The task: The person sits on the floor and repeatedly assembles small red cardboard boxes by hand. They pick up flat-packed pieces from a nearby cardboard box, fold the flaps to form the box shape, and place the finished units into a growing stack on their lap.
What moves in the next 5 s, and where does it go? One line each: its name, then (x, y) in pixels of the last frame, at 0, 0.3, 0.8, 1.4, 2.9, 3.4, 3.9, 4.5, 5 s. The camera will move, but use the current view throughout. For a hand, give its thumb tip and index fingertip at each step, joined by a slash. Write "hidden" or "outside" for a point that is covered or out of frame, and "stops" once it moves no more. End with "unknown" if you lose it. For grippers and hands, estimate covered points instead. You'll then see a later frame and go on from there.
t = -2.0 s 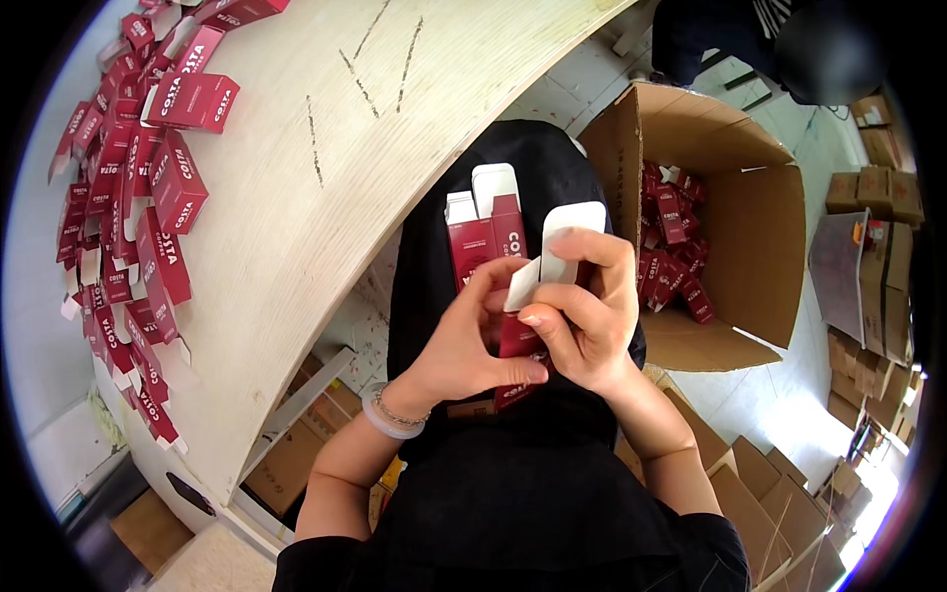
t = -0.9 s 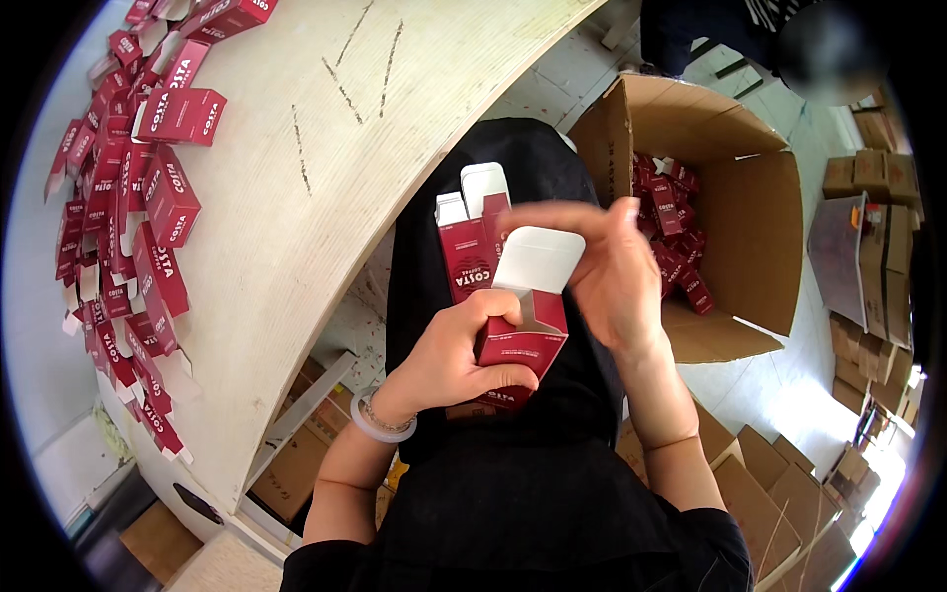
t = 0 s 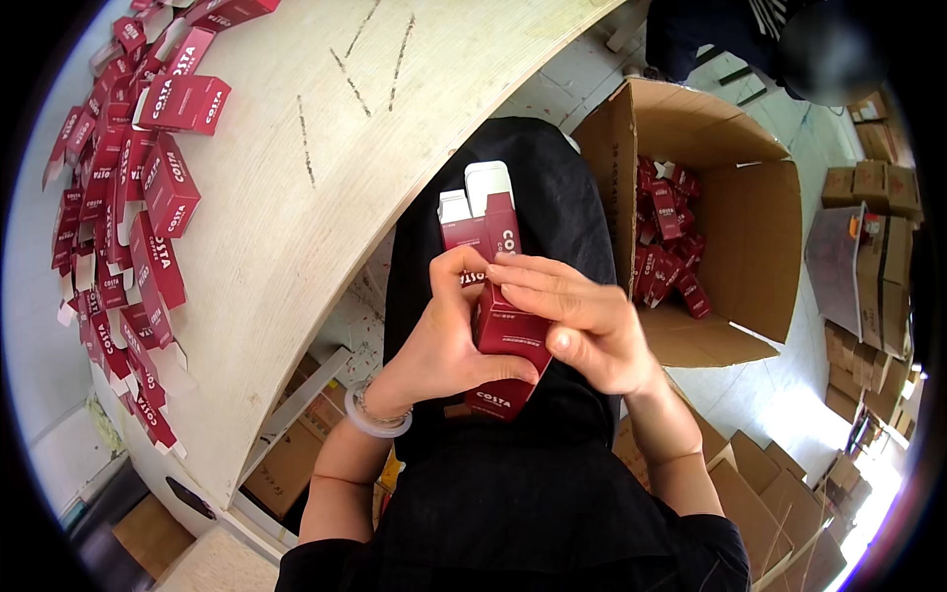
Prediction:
red Costa carton: (509, 348) (673, 318) hidden hidden hidden hidden hidden hidden hidden
red Costa carton: (479, 229) (479, 229) (492, 290) (516, 337) (498, 354) (697, 266) hidden hidden hidden
red Costa carton: hidden hidden (471, 233) (471, 233) (471, 233) (471, 233) (496, 330) (527, 323) (527, 324)
left hand: (541, 378)/(490, 266) (547, 311)/(496, 233) (450, 285)/(425, 247) (532, 349)/(474, 228) (529, 364)/(475, 285) (455, 271)/(436, 264) (522, 376)/(503, 264) (544, 364)/(500, 237) (535, 349)/(517, 280)
right hand: (537, 328)/(512, 294) (678, 246)/(672, 239) (466, 250)/(487, 239) (515, 332)/(530, 272) (536, 341)/(511, 295) (608, 220)/(615, 202) (459, 321)/(505, 294) (544, 316)/(584, 253) (615, 203)/(551, 211)

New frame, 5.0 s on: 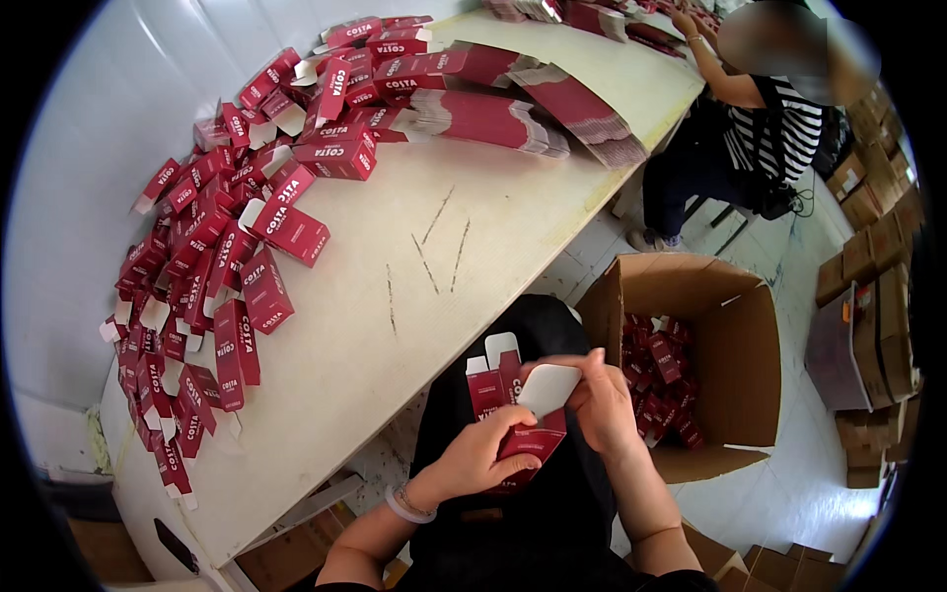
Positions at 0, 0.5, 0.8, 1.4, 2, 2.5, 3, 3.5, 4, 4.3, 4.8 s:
red Costa carton: (533, 437) (525, 433) (527, 438) (678, 392) hidden hidden hidden hidden hidden hidden hidden
red Costa carton: (493, 385) (493, 385) (493, 385) (493, 385) (526, 434) (543, 448) (548, 446) (532, 465) (587, 463) hidden hidden
stack of flat red cartons: (481, 121) (481, 121) (481, 121) (481, 121) (481, 121) (481, 121) (481, 121) (481, 121) (481, 121) (481, 121) (467, 174)
left hand: (539, 464)/(528, 414) (542, 463)/(504, 402) (545, 465)/(509, 401) (474, 406)/(461, 389) (533, 482)/(531, 416) (546, 460)/(499, 372) (534, 467)/(540, 415) (545, 460)/(522, 408) (596, 480)/(562, 392) (453, 247)/(456, 240) (446, 141)/(463, 159)
right hand: (593, 357)/(553, 366) (555, 409)/(542, 392) (553, 419)/(539, 400) (567, 369)/(571, 358) (496, 451)/(522, 436) (531, 428)/(548, 399) (610, 392)/(539, 391) (552, 427)/(532, 402) (614, 414)/(603, 384) (602, 241)/(596, 213) (462, 159)/(473, 136)

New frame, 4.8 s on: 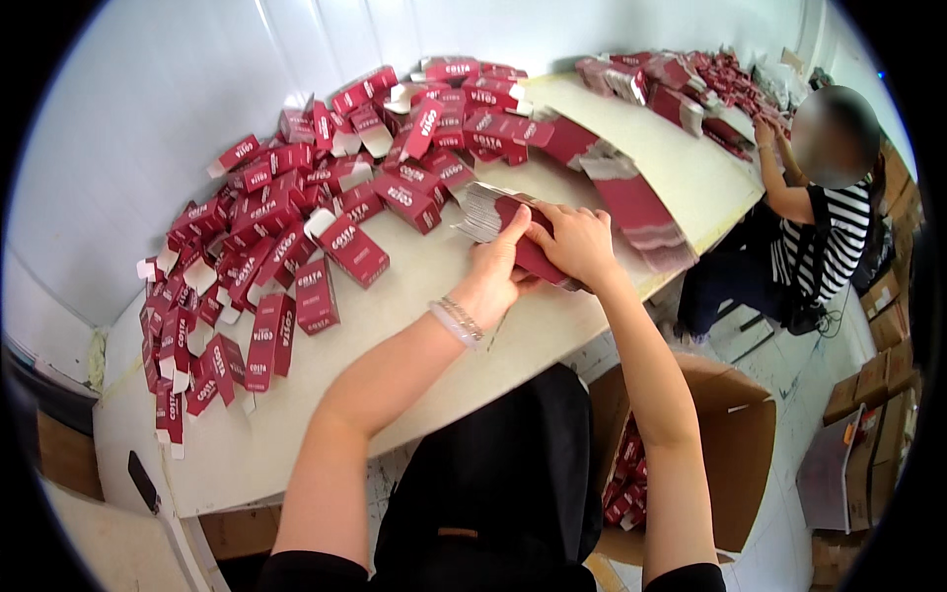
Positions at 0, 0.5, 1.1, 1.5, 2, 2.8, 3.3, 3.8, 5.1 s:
stack of flat red cartons: (525, 241) (527, 419) (510, 476) (508, 477) (517, 486) (515, 486) (514, 452) (511, 472) (532, 473)
thin rubber band: hidden hidden hidden (521, 459) (536, 474) (562, 487) (507, 544) hidden hidden
left hand: (516, 209)/(525, 225) (513, 429)/(503, 382) (502, 472)/(485, 425) (510, 478)/(518, 425) (508, 495)/(540, 452) (494, 492)/(527, 456) (505, 447)/(514, 420) (501, 469)/(512, 429) (482, 566)/(514, 492)
right hand: (525, 229)/(539, 208) (535, 481)/(590, 413) (513, 476)/(530, 452) (521, 484)/(523, 470) (537, 502)/(550, 487) (577, 488)/(592, 501) (503, 573)/(514, 569) (611, 436)/(618, 429) (463, 512)/(501, 507)

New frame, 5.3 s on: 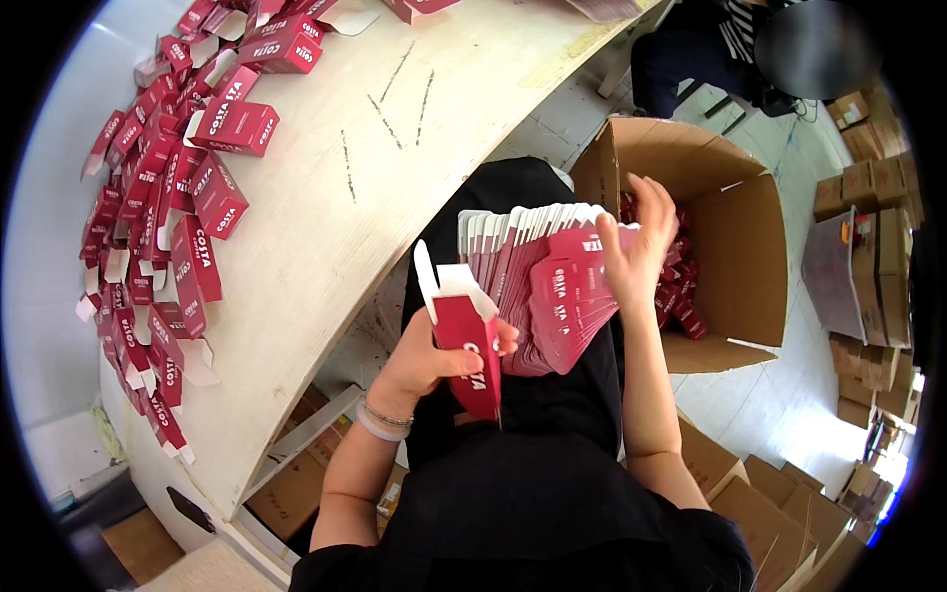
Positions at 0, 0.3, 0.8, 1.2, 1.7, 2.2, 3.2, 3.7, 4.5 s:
stack of flat red cartons: (545, 289) (534, 302) (526, 311) (512, 287) (518, 278) (517, 255) stops
red Costa carton: (466, 343) (453, 309) (451, 314) (593, 383) (604, 424) (543, 281) (528, 335) (530, 348) (524, 340)
left hand: (489, 358)/(500, 307) (476, 308)/(469, 273) (465, 323)/(462, 287) (532, 358)/(517, 287) (564, 381)/(578, 365) (563, 327)/(529, 245) (537, 357)/(526, 281) (539, 363)/(519, 282) (535, 356)/(509, 270)
right hand: (572, 234)/(592, 207) (532, 255)/(555, 219) (467, 289)/(475, 240) (546, 268)/(530, 259) (561, 270)/(552, 264) (606, 244)/(565, 209) (578, 301)/(540, 270) (553, 285)/(534, 254) (559, 294)/(534, 268)

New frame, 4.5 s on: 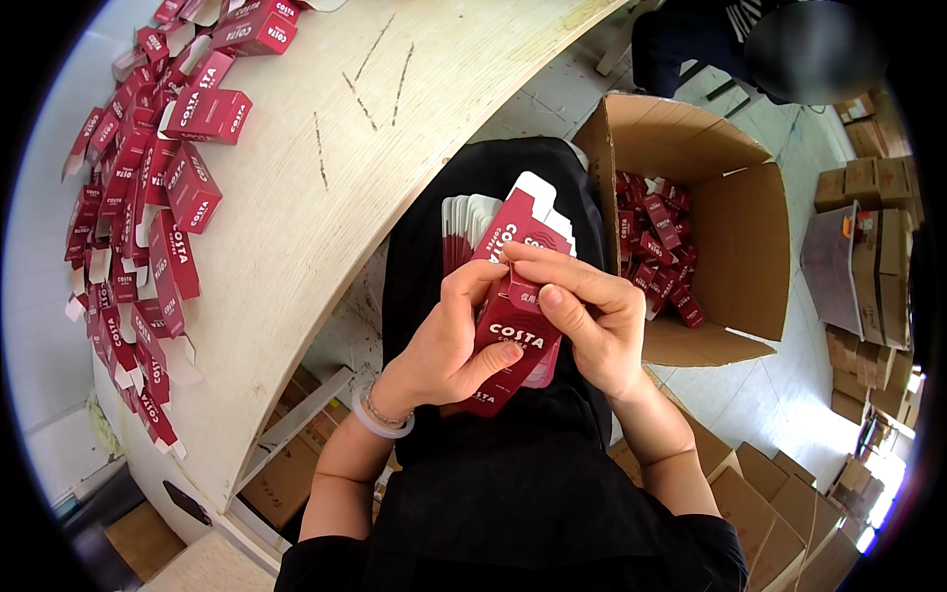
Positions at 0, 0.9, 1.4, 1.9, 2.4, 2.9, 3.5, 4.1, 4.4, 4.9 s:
stack of flat red cartons: (503, 249) (503, 249) (507, 276) (499, 280) (519, 266) (530, 272) (497, 276) (497, 271) (500, 243) (500, 243)
red Costa carton: (511, 340) (671, 248) hidden hidden hidden hidden hidden hidden hidden hidden
red Costa carton: hidden hidden hidden hidden hidden hidden hidden (524, 308) (514, 353) (517, 350)
left hand: (522, 354)/(494, 262) (460, 270)/(425, 230) (515, 260)/(455, 221) (507, 289)/(498, 253) (508, 295)/(510, 308) (381, 257)/(379, 241) (502, 294)/(453, 226) (510, 330)/(482, 269) (531, 410)/(547, 321) (536, 353)/(515, 272)
right hand: (549, 293)/(521, 262) (729, 230)/(749, 205) (506, 293)/(537, 253) (528, 290)/(534, 244) (573, 267)/(533, 222) (573, 300)/(544, 245) (508, 310)/(516, 246) (506, 304)/(537, 280) (501, 353)/(528, 351) (535, 313)/(558, 282)

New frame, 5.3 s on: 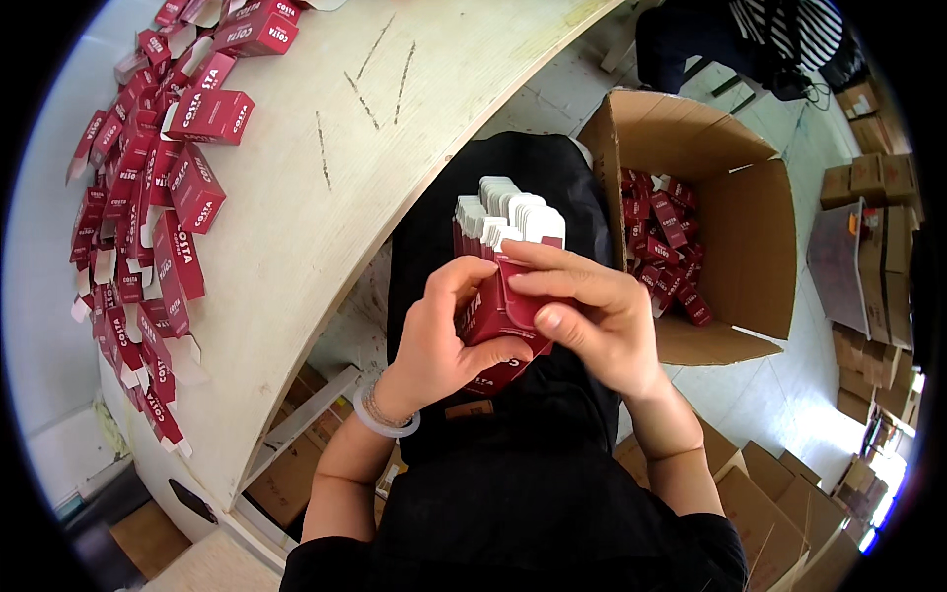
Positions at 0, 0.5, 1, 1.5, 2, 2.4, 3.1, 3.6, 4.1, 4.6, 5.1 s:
stack of flat red cartons: (500, 244) (500, 244) (511, 278) (503, 267) stops
red Costa carton: (503, 323) (515, 330) (692, 248) (692, 248) (692, 248) (692, 248) (692, 248) (692, 248) hidden hidden hidden
red Costa carton: hidden hidden (524, 294) (522, 330) (530, 358) (538, 340) (526, 338) (608, 338) (698, 261) stops
red Costa carton: hidden hidden hidden hidden hidden hidden hidden (523, 281) (521, 295) (522, 305) (537, 314)
left hand: (531, 353)/(485, 264) (551, 346)/(492, 257) (513, 307)/(476, 237) (543, 412)/(558, 329) (544, 368)/(521, 259) (547, 359)/(549, 290) (556, 366)/(502, 305) (576, 380)/(543, 313) (480, 312)/(463, 279) (490, 310)/(476, 276) (540, 386)/(517, 281)
right hand: (532, 320)/(517, 280) (546, 348)/(507, 281) (608, 229)/(619, 208) (470, 379)/(523, 340) (550, 327)/(578, 290) (655, 257)/(552, 258) (558, 296)/(537, 267) (622, 281)/(600, 259) (495, 286)/(523, 271) (502, 257)/(518, 238) (524, 285)/(547, 287)

